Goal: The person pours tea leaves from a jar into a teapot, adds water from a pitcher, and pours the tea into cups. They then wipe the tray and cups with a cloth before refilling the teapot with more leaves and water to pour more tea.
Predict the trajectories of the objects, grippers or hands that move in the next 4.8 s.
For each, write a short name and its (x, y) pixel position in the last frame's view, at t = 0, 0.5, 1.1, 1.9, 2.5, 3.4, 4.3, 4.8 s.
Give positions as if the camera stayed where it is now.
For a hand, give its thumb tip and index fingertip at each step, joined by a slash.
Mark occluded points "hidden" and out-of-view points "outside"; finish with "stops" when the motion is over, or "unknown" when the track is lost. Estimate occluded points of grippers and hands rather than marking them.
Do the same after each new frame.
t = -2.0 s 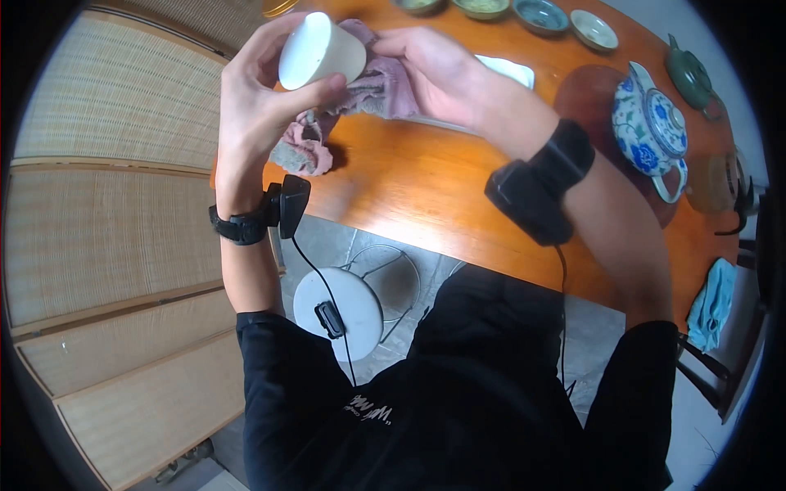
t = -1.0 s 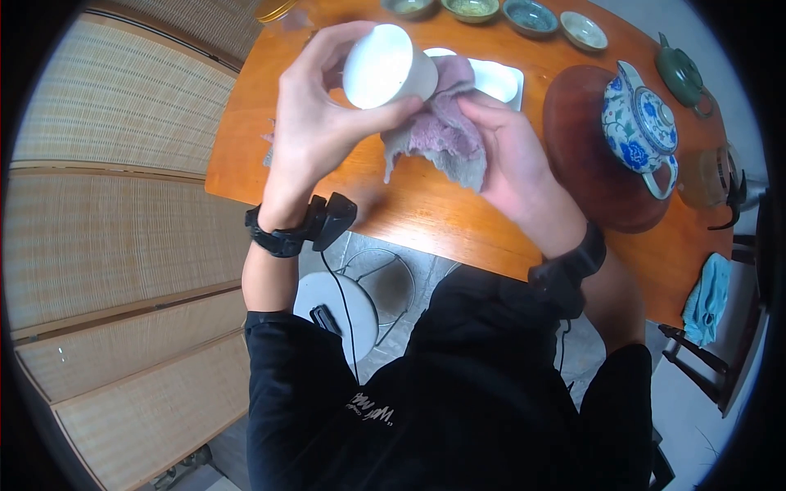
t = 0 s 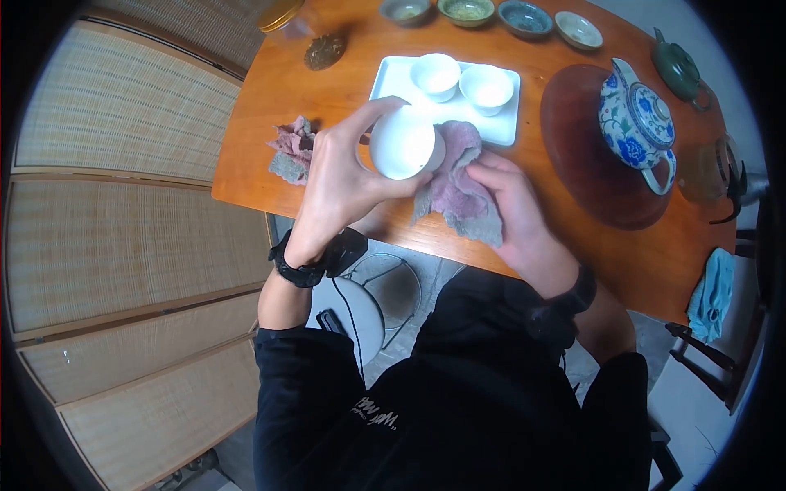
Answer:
small white teacup: (407, 144) (409, 129) (391, 98) (385, 73) (387, 76) hidden (385, 78) (385, 78)
small white teacup: (436, 76) (436, 76) (436, 76) (436, 76) (436, 76) (418, 63) (459, 131) (473, 153)
purple and grey cloth: (461, 182) (474, 189) (547, 179) (586, 194) (583, 204) (523, 198) (502, 166) (512, 144)
left hand: (422, 176)/(400, 110) (428, 160)/(395, 96) (405, 122)/(383, 69) (395, 95)/(385, 58) (401, 101)/(379, 45) (414, 95)/(424, 28) (462, 167)/(460, 97) (466, 190)/(466, 107)
right hand: (468, 166)/(440, 147) (497, 172)/(470, 150) (585, 186)/(557, 146) (614, 210)/(589, 163) (606, 216)/(585, 175) (545, 200)/(524, 166) (515, 155)/(493, 126) (515, 143)/(488, 128)

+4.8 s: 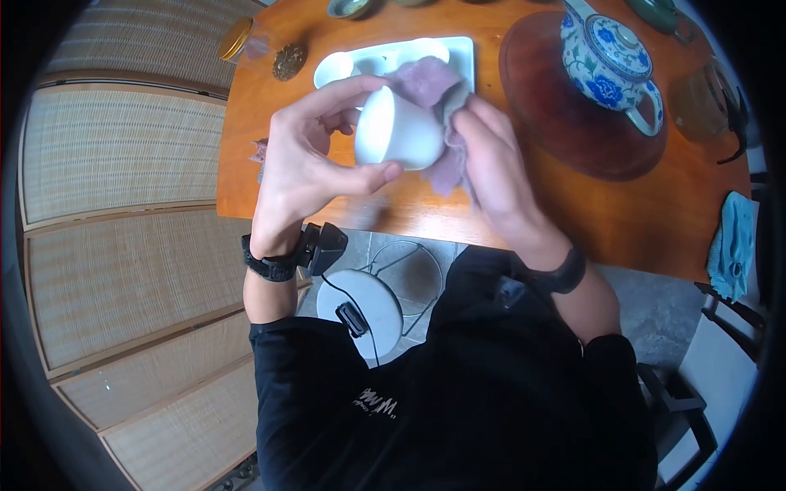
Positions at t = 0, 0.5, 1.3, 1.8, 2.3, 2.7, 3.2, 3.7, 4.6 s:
small white teacup: (398, 130) (393, 130) (296, 213) (296, 221) (294, 218) (293, 222) (278, 178) (373, 44) hidden
small white teacup: (424, 52) (424, 52) (424, 52) (424, 52) (424, 52) (424, 52) (424, 52) (424, 52) (401, 31)
purple and grey cloth: (440, 110) (456, 174) (375, 59) (386, 77) (391, 71) (390, 97) (370, 66) (512, 36) (486, 35)
left hand: (394, 169)/(381, 88) (393, 173)/(375, 97) (309, 234)/(275, 191) (306, 243)/(273, 203) (306, 240)/(272, 197) (305, 244)/(272, 201) (292, 198)/(264, 147) (383, 66)/(376, 23) (429, 54)/outside
right hand: (441, 109)/(410, 101) (468, 162)/(442, 149) (383, 51)/(386, 48) (381, 73)/(389, 68) (382, 57)/(377, 56) (380, 91)/(384, 88) (366, 56)/(367, 56) (450, 16)/(469, 4) (441, 35)/(489, 27)

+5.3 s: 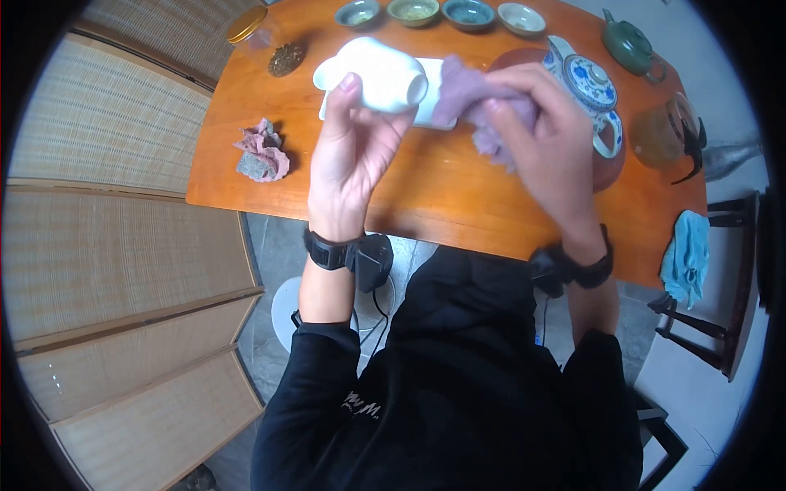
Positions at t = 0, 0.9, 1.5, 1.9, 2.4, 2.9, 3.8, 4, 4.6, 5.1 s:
small white teacup: (382, 76) (418, 117) (393, 118) (408, 113) (483, 105) (498, 143) (500, 148) (458, 98) (468, 150) (448, 86)
purple and grey cloth: (479, 104) (443, 173) (444, 62) (418, 81) (468, 42) (510, 77) (505, 200) (523, 156) (489, 128) (553, 222)
left hand: (348, 71)/(371, 52) (415, 128)/(410, 95) (413, 139)/(385, 92) (430, 139)/(406, 89) (483, 142)/(504, 77) (486, 183)/(520, 110) (495, 200)/(509, 96) (476, 137)/(469, 60) (477, 175)/(467, 66) (452, 115)/(448, 57)
right hand: (491, 103)/(485, 81) (459, 167)/(468, 153) (446, 56)/(443, 51) (421, 82)/(422, 79) (495, 67)/(472, 55) (515, 97)/(497, 77) (517, 148)/(495, 117) (543, 165)/(532, 131) (512, 125)/(490, 107) (579, 228)/(568, 211)

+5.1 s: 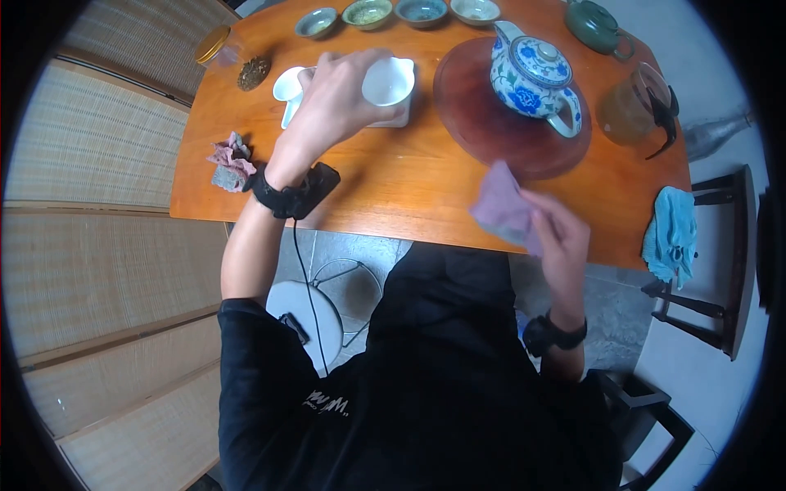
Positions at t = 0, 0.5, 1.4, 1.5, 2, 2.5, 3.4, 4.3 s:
small white teacup: (289, 85) (289, 85) (289, 85) (289, 85) (289, 85) (289, 85) (289, 85) (249, 93)
purple and grey cloth: (506, 206) (564, 220) (512, 197) (479, 191) (395, 203) (317, 118) (337, 125) (275, 111)
left hand: (394, 111)/(386, 56) (378, 101)/(384, 62) (383, 190)/(386, 169) (381, 224)/(377, 179) (391, 221)/(381, 173) (291, 149)/(290, 138) (276, 123)/(254, 94) (264, 108)/(236, 75)
right hand: (535, 211)/(522, 194) (590, 228)/(582, 211) (547, 197)/(530, 168) (511, 185)/(489, 157) (415, 197)/(404, 175) (334, 142)/(312, 131) (350, 93)/(339, 87) (262, 96)/(269, 100)

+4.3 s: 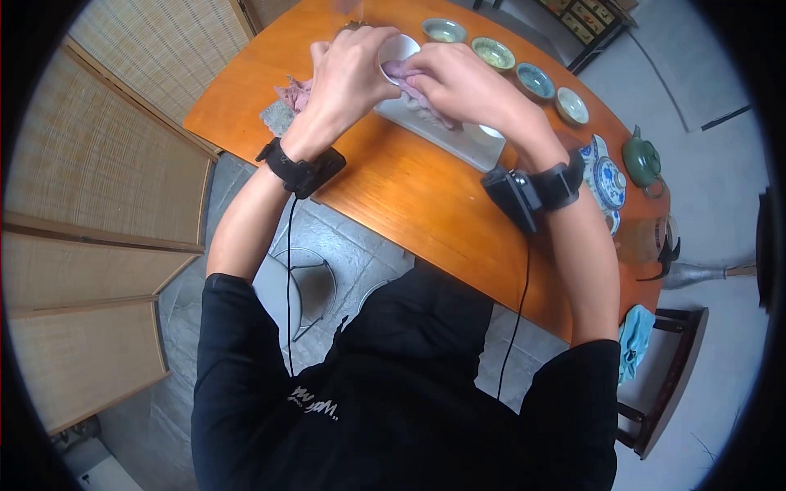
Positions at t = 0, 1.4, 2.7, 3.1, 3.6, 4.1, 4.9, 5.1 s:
small white teacup: (398, 59) (410, 82) stops
purple and grey cloth: (418, 96) (497, 217) (419, 177) (476, 227) (420, 191) (484, 169) (450, 180) (469, 210)
pink and grey rag: (287, 106) (287, 106) (287, 106) (287, 106) (287, 106) (287, 106) (287, 106) (304, 110)
left hand: (396, 82)/(397, 33) (404, 125)/(403, 91) (346, 164)/(364, 137) (369, 165)/(388, 145) (319, 231)/(332, 209) (395, 127)/(404, 117) (407, 154)/(400, 135) (307, 133)/(307, 92)
right hand: (420, 74)/(416, 81) (509, 239)/(506, 218) (413, 198)/(413, 187) (480, 249)/(474, 227) (435, 205)/(423, 193) (493, 175)/(493, 172) (470, 183)/(467, 167) (488, 214)/(487, 196)

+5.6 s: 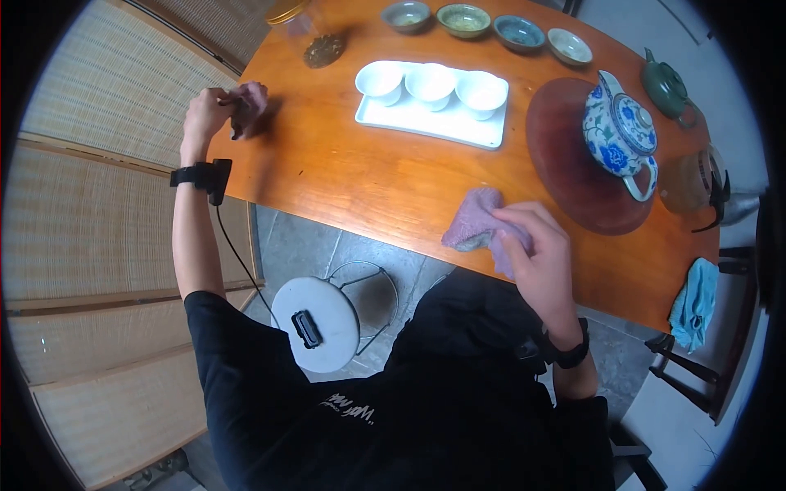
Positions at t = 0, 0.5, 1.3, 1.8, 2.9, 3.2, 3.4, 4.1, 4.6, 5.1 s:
purple and grey cloth: (484, 228) (468, 221) (460, 204) (461, 204) (457, 208) stops
pink and grey rag: (247, 108) (264, 39) (341, 14) (338, 15) outside outside (320, 12) (328, 6) (314, 11) (325, 8)
left hand: (231, 104)/(226, 96) (245, 36)/(244, 34) (282, 9)/(288, 5) (318, 5)/outside outside outside outside outside (292, 9)/(292, 2) (327, 10)/(329, 11)
right hand: (509, 237)/(502, 214) (493, 234)/(484, 211) (474, 235)/(464, 203) (476, 235)/(465, 202) (475, 235)/(465, 209) (476, 235)/(465, 207) (477, 237)/(467, 207) (477, 247)/(464, 211) stops

